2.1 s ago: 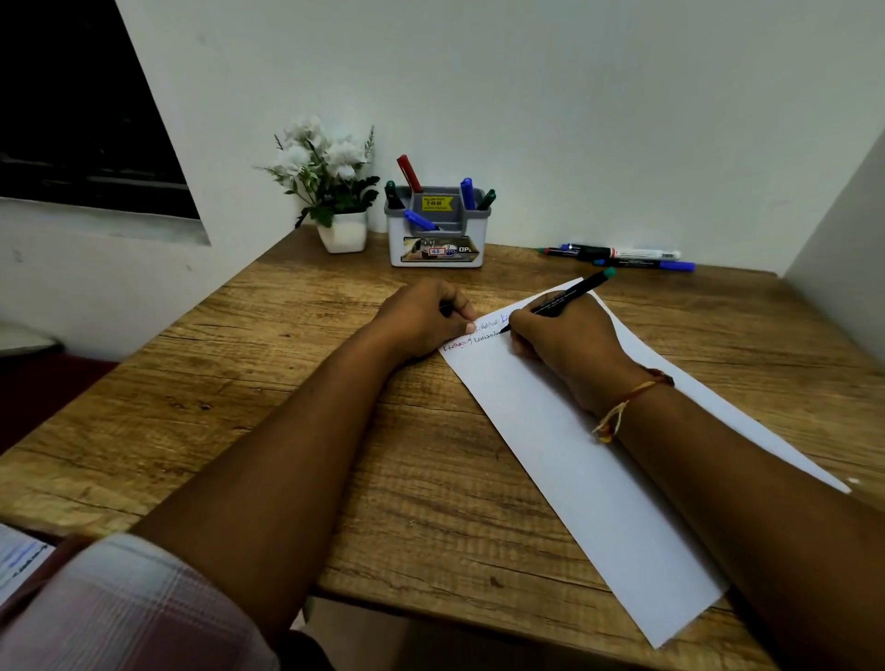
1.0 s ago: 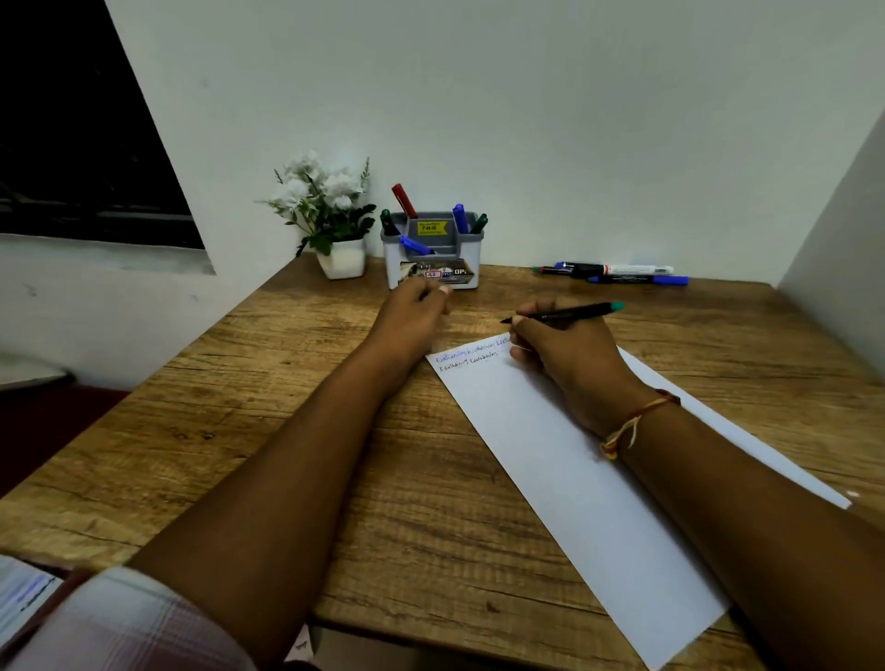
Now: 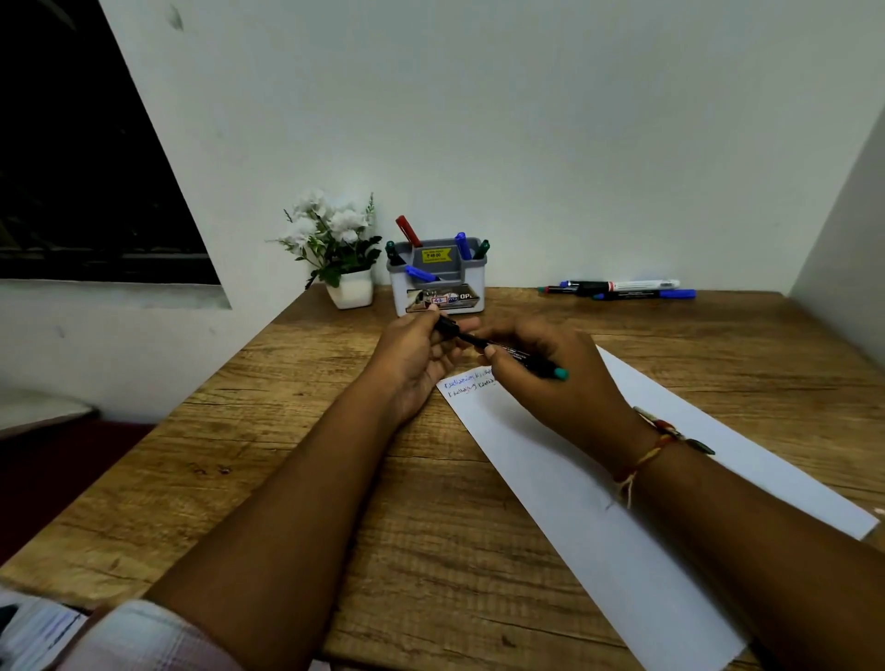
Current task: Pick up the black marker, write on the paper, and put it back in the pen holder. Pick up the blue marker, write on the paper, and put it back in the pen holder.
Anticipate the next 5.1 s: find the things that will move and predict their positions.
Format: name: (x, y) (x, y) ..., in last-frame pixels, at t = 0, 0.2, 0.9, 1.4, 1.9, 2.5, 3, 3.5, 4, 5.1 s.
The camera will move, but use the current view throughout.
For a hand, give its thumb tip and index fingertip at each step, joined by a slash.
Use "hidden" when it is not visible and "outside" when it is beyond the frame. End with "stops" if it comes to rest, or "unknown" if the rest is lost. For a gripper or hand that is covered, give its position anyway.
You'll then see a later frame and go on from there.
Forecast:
black marker: (509, 353) (505, 351) (510, 342) (491, 358) (546, 259) (497, 216) (479, 246) stops
blue marker: (644, 295) (644, 295) (644, 295) (644, 295) (644, 295) (644, 295) (644, 295) (644, 295) (655, 280) (577, 277)
black marker cap: (447, 327) (450, 328) (472, 323) (475, 314) (574, 220) (513, 191) (484, 239) stops
left hand: (437, 313)/(453, 315) (442, 312)/(455, 315) (460, 304)/(477, 313) (472, 306)/(479, 293) (458, 306)/(452, 301) (460, 313)/(453, 306) (464, 315)/(457, 312) (465, 322)/(459, 317) stops
right hand: (494, 351)/(476, 331) (493, 350)/(474, 325) (494, 347)/(497, 334) (500, 347)/(484, 328) (546, 252)/(552, 251) (497, 213)/(504, 207) (538, 244)/(538, 239) (620, 306)/(608, 294) (622, 303)/(617, 301) (609, 300)/(597, 295)

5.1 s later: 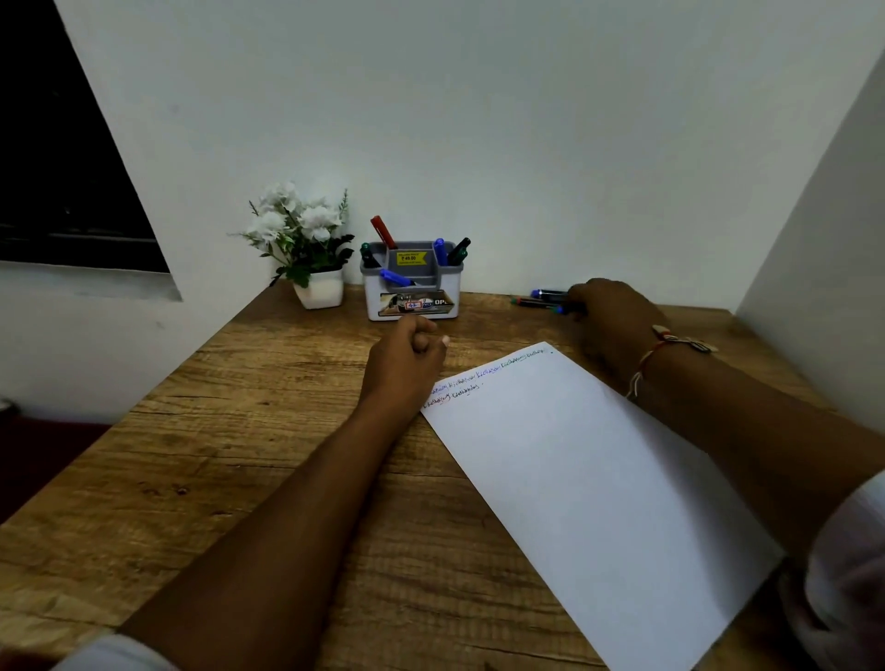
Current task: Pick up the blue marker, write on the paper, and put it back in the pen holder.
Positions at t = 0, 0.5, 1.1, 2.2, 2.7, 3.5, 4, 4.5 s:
blue marker: (570, 307) (607, 348) (715, 499) (608, 455) (531, 444) (537, 445) (541, 432) (541, 436)
blue marker cap: hidden (514, 340) (525, 383) (465, 382) (458, 390) stops
left hand: (445, 333)/(439, 327) (495, 346)/(484, 324) (518, 372)/(526, 351) (462, 375)/(478, 359) (465, 380)/(473, 366) stops
right hand: (579, 313)/(567, 307) (586, 288)/(578, 298) (533, 342)/(518, 363) (525, 355)/(522, 361) (505, 385)/(497, 383) (501, 377)/(501, 388) (505, 375)/(509, 386) (504, 373)/(509, 386)

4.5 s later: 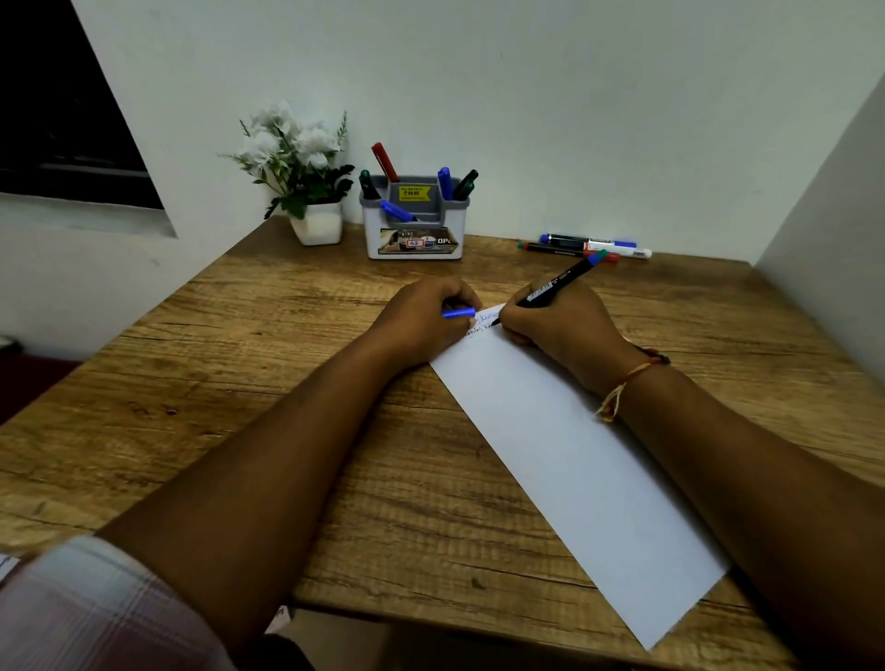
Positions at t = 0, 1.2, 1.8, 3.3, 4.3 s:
right hand: (508, 312)/(513, 325) (516, 312)/(519, 327) (516, 312)/(517, 327) (528, 308)/(529, 325) (527, 306)/(529, 317)

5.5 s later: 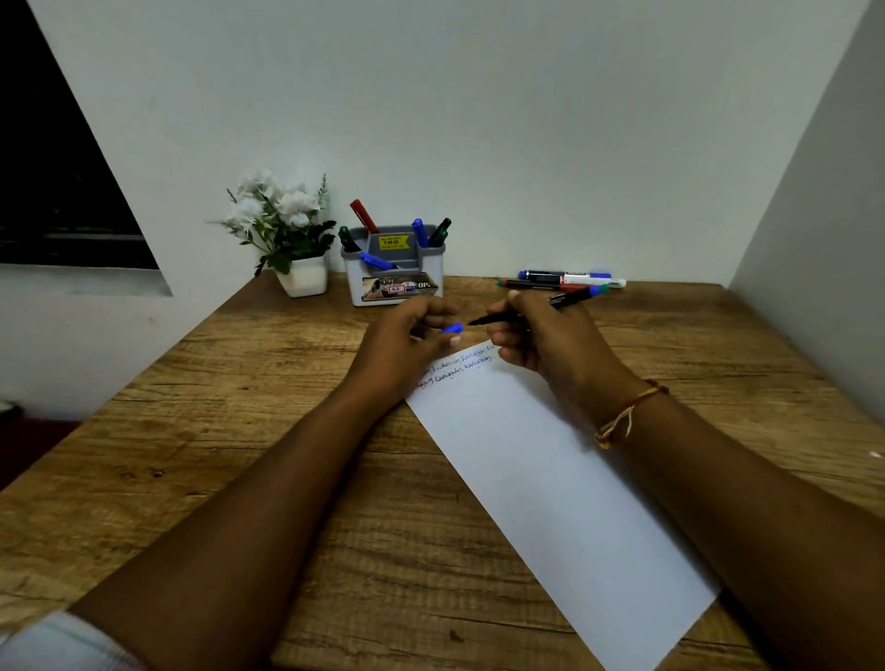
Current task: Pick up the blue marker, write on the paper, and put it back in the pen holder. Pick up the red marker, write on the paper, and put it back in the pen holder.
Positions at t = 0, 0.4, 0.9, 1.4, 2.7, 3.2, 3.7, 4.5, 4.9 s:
blue marker: (541, 306) (526, 314) (517, 316) (496, 291) (379, 224) (408, 244) stops
red marker: (545, 285) (545, 285) (545, 285) (545, 285) (545, 285) (545, 285) (545, 285) (550, 276) (566, 327)
blue marker cap: (452, 329) (466, 334) (472, 334) (458, 312) (379, 209) (414, 238) stops
red marker cap: (575, 288) (575, 288) (575, 288) (575, 288) (575, 288) hidden hidden (505, 305) (512, 336)
left hand: (461, 338)/(459, 310) (470, 345)/(475, 316) (472, 344)/(461, 313) (461, 324)/(438, 285) (394, 290)/(380, 288) (414, 303)/(400, 296) (425, 314)/(412, 303) (485, 326)/(475, 307) (488, 341)/(494, 333)
right hand: (512, 297)/(490, 311) (496, 305)/(483, 322) (476, 317)/(480, 330) (537, 249)/(467, 295) (374, 200)/(382, 184) (490, 221)/(496, 225) (558, 294)/(554, 288) (527, 286)/(522, 291) (525, 300)/(519, 315)

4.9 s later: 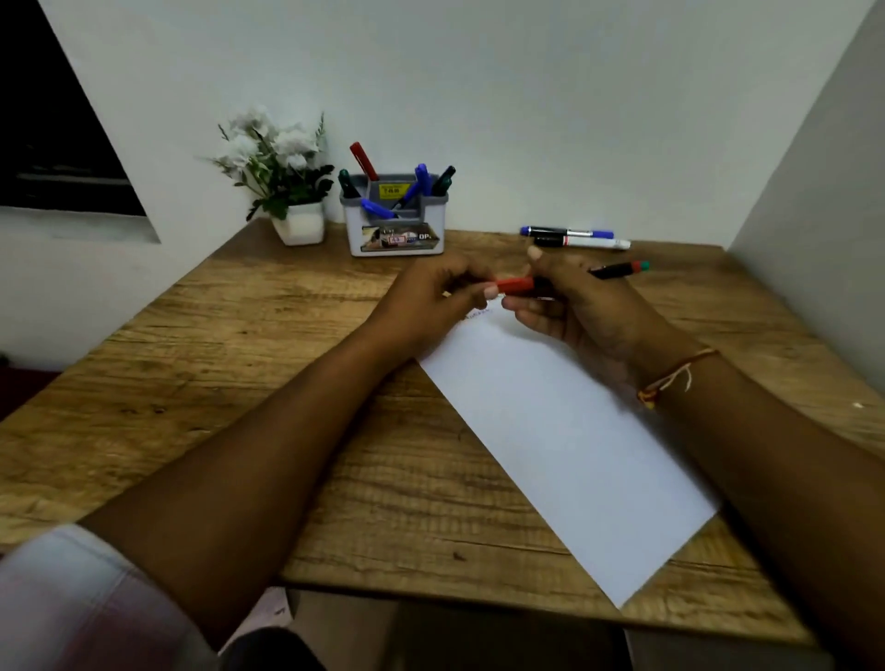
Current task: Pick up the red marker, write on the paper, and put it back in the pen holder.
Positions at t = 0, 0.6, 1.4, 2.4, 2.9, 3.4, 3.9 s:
red marker: (570, 277) (589, 262) (569, 281) stops
red marker cap: (514, 285) (478, 271) (467, 301) stops
left hand: (490, 290)/(496, 283) (465, 273)/(473, 271) (478, 309)/(476, 291) stops
right hand: (530, 249)/(522, 265) (547, 238)/(519, 257) (532, 302)/(530, 309) (532, 302)/(531, 317) (533, 302)/(533, 312) stops

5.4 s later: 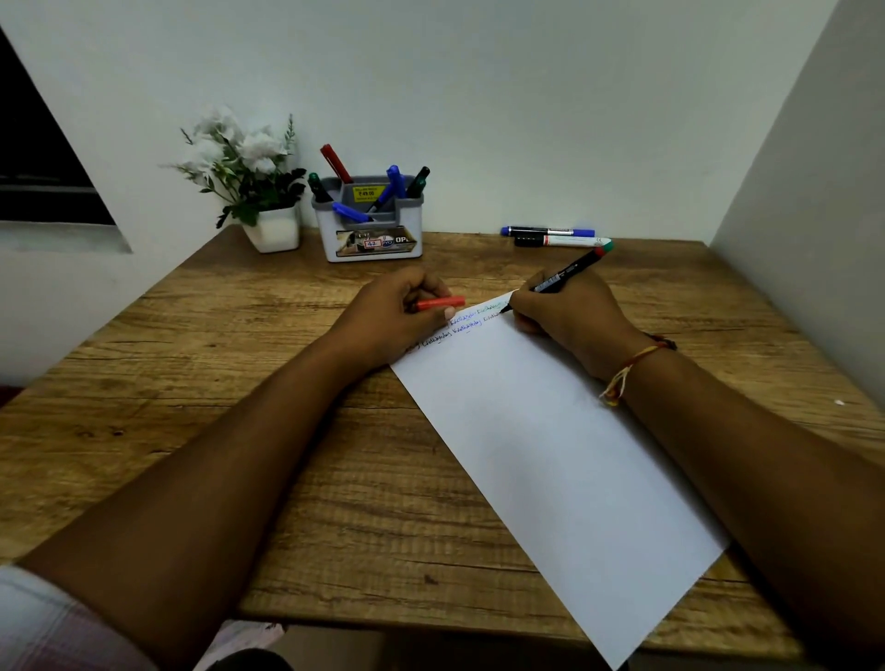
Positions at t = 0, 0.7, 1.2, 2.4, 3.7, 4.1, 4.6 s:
red marker: (559, 278) (559, 276) (565, 268) (526, 271) (419, 144) (364, 153) (366, 193)
red marker cap: (441, 303) (440, 304) (439, 299) (469, 286) (441, 99) (378, 121) (374, 183)
left hand: (455, 309)/(451, 295) (456, 310)/(451, 295) (453, 308)/(451, 291) (455, 292)/(463, 287) (353, 231)/(356, 240) (350, 232)/(354, 246) (366, 241)/(366, 251)
right hand: (522, 301)/(526, 320) (519, 299)/(523, 313) (519, 284)/(520, 278) (484, 276)/(488, 280) (424, 117)/(451, 77) (364, 131)/(382, 116) (393, 176)/(386, 172)

